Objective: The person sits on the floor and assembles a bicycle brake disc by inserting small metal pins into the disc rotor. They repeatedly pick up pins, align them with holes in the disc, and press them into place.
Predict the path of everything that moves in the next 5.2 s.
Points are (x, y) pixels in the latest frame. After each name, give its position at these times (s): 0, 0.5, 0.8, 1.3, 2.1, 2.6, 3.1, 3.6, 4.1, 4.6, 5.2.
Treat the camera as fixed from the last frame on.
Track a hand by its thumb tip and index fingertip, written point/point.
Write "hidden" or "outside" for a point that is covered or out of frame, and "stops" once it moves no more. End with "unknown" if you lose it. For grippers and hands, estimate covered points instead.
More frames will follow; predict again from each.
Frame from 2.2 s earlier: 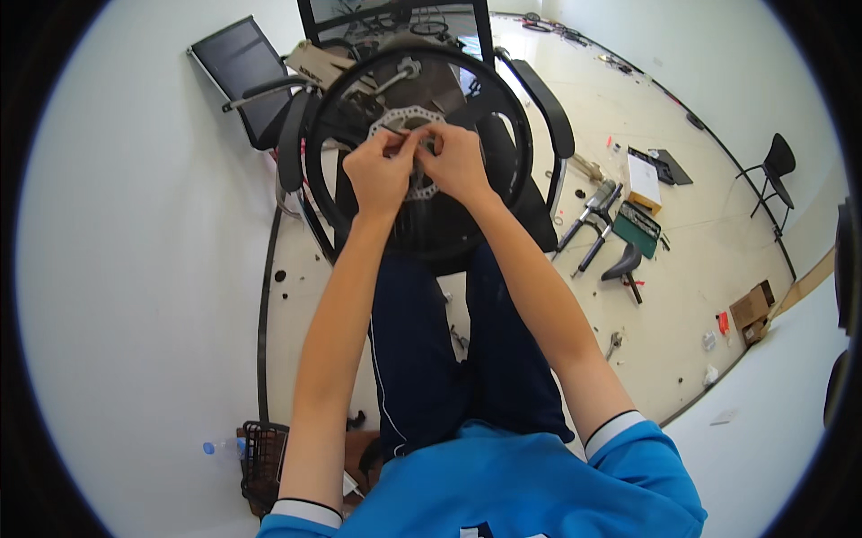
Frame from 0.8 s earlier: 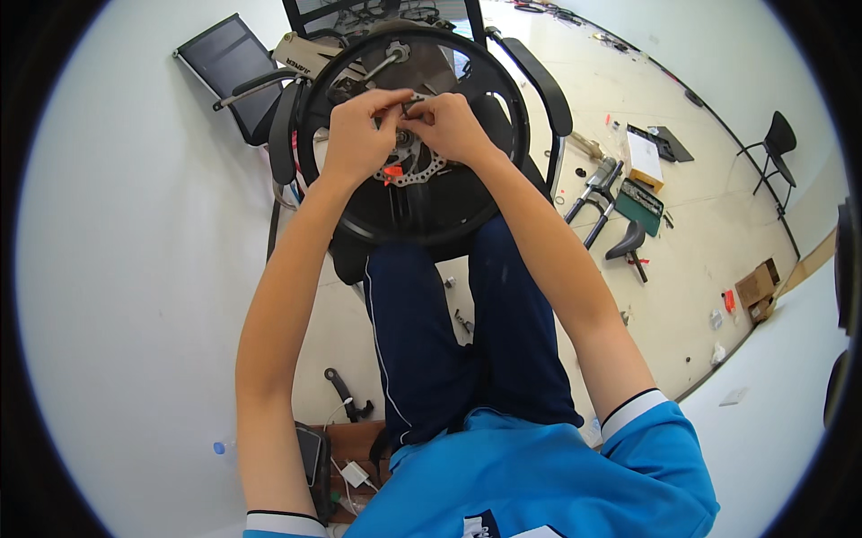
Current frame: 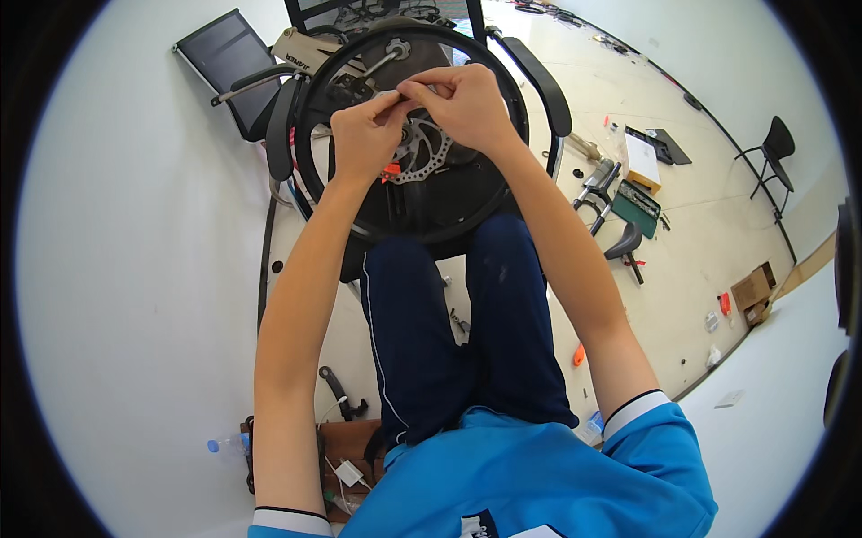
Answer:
black L-shaped hex key: (405, 103) (396, 110) (400, 109) (407, 108) hidden hidden hidden hidden (401, 109) (395, 97) (387, 108)
left hand: (413, 102)/(406, 89) (405, 118)/(403, 115) (408, 116)/(405, 116) (411, 116)/(410, 111) (368, 151)/(382, 155) (378, 130)/(389, 124) (393, 121)/(394, 112) (394, 119)/(400, 106) (408, 116)/(404, 107) stops
right hand: (410, 91)/(409, 88) (386, 89)/(397, 122) (385, 99)/(412, 103) (417, 111)/(416, 102) (402, 113)/(403, 102) (394, 116)/(394, 105) (413, 117)/(392, 116) (424, 124)/(411, 115) (414, 96)/(393, 99) (396, 98)/(393, 82) (396, 109)/(379, 112)

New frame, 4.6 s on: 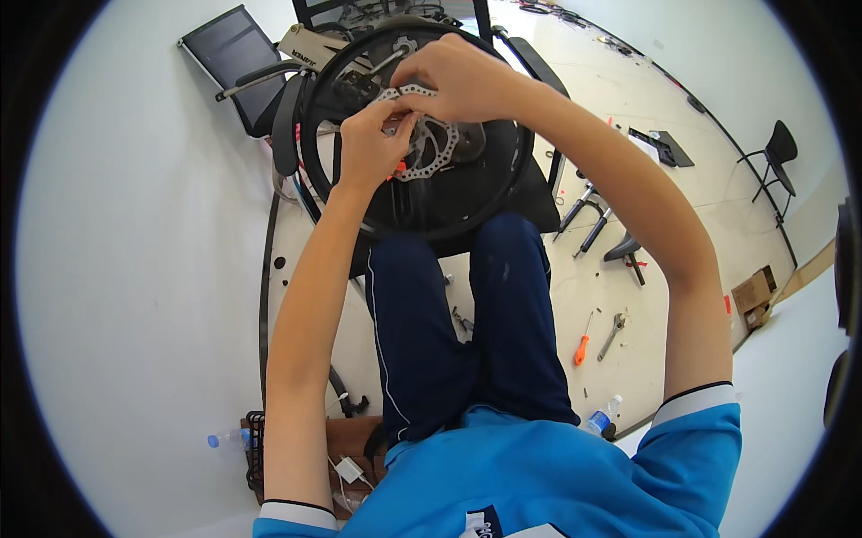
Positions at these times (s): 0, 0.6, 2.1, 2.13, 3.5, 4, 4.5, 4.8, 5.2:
black L-shaped hex key: (400, 94) (392, 105) (403, 97) (400, 98) (398, 113) (406, 107) (413, 101) (402, 91) (435, 96)
left hand: (415, 113)/(408, 107) (411, 114)/(408, 108) (419, 112)/(410, 107) (418, 114)/(411, 109) (412, 121)/(406, 118) (423, 126)/(422, 123) (415, 116)/(410, 107) stops
right hand: (402, 95)/(399, 79) (402, 106)/(384, 108) (409, 91)/(395, 89) (405, 92)/(394, 94) (405, 114)/(398, 110) (420, 115)/(419, 115) (415, 113)/(422, 95) (413, 110)/(423, 101) (437, 78)/(451, 78)

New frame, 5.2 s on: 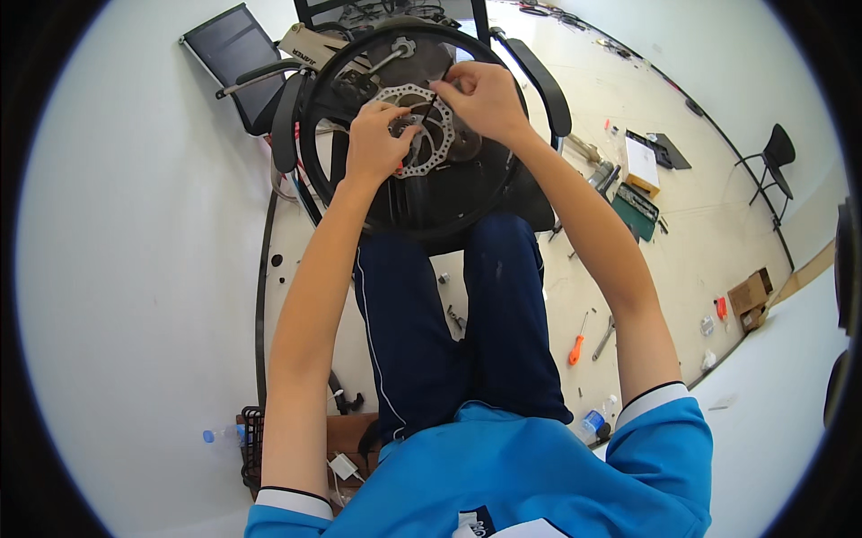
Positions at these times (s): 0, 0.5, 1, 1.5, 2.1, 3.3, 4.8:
black L-shaped hex key: (432, 102) (432, 93) (399, 100) (407, 111) hidden (419, 99) (399, 97)
right hand: (434, 84)/(448, 85) (430, 88)/(438, 86) (410, 112)/(414, 102) (403, 118)/(408, 110) (409, 118)/(396, 113) (418, 98)/(411, 121) (407, 96)/(401, 90)

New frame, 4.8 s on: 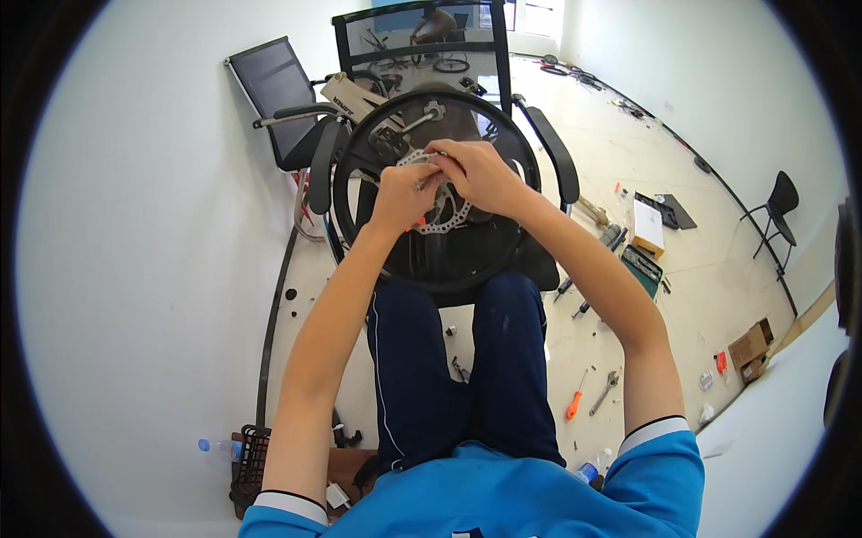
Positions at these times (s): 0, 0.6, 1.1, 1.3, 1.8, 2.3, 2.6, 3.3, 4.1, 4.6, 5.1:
black L-shaped hex key: (431, 156) hidden hidden hidden hidden (427, 168) (435, 164) (451, 158) (433, 171) (389, 182) (380, 229)
left hand: (441, 174)/(441, 167) (435, 175)/(434, 168) (438, 179)/(442, 172) (440, 172)/(438, 164) (444, 177)/(437, 171) (438, 181)/(437, 177) (444, 182)/(440, 178) (444, 176)/(447, 165) (439, 175)/(436, 167) (411, 182)/(412, 186) (406, 224)/(408, 229)
right hand: (439, 157)/(433, 150) (437, 168)/(417, 161) (440, 180)/(433, 178) (436, 164)/(437, 161) (431, 171)/(428, 169) (425, 183)/(437, 170) (426, 185)/(428, 173) (460, 143)/(444, 165) (440, 181)/(445, 178) (486, 187)/(486, 196) (515, 218)/(506, 233)

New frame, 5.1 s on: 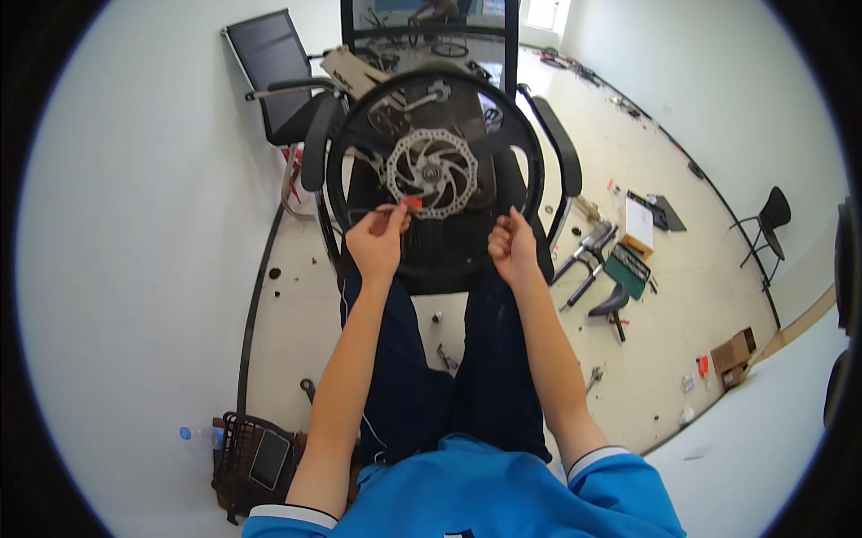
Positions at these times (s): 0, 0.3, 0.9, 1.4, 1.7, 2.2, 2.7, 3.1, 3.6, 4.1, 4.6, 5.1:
black L-shaped hex key: (373, 211) (375, 212) (372, 214) (376, 211) (385, 213) (426, 224) (415, 220) (418, 219) (421, 217) (424, 216) (423, 217) (437, 187)
small metal rotor bolt: hidden hidden hidden hidden (465, 209) (435, 199) (421, 188) stops
left hand: (401, 207)/(403, 213) (404, 210)/(404, 210) (403, 210)/(403, 211) (406, 208)/(406, 208) (415, 217)/(413, 216) (437, 235)/(443, 239) (424, 222)/(432, 232) (433, 218)/(446, 226) (451, 212)/(467, 222) (423, 219)/(425, 238) (435, 216)/(450, 235) (452, 189)/(475, 197)
right hand: (513, 208)/(503, 223) (502, 195)/(496, 209) (470, 225)/(465, 219) (472, 227)/(465, 220) (469, 217)/(469, 208) (436, 204)/(436, 203) (418, 191)/(419, 196) (423, 190)/(426, 191) (424, 191)/(429, 188) (413, 194)/(422, 198) (426, 201)/(433, 198) (471, 205)/(469, 197)

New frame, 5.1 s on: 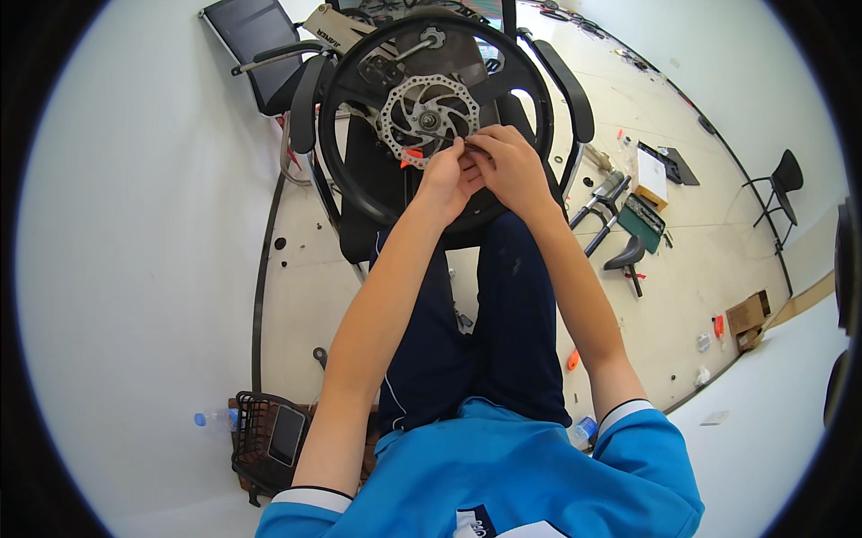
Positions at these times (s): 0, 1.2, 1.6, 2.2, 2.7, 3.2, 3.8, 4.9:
black L-shaped hex key: (439, 136) (444, 111) (433, 116) (424, 114) (407, 115) (414, 127) (427, 127) (410, 113)
left hand: (456, 137)/(481, 144) (392, 206)/(408, 209) (409, 156)/(413, 146) (429, 128)/(428, 115) (412, 125)/(403, 114) (422, 129)/(417, 121) (421, 122)/(416, 114) (416, 123)/(405, 120)
right hand: (477, 152)/(475, 145) (436, 125)/(440, 121) (430, 130)/(434, 124) (431, 131)/(428, 117) (418, 132)/(419, 125) (426, 135)/(421, 125) (427, 136)/(423, 127) (416, 132)/(420, 124)

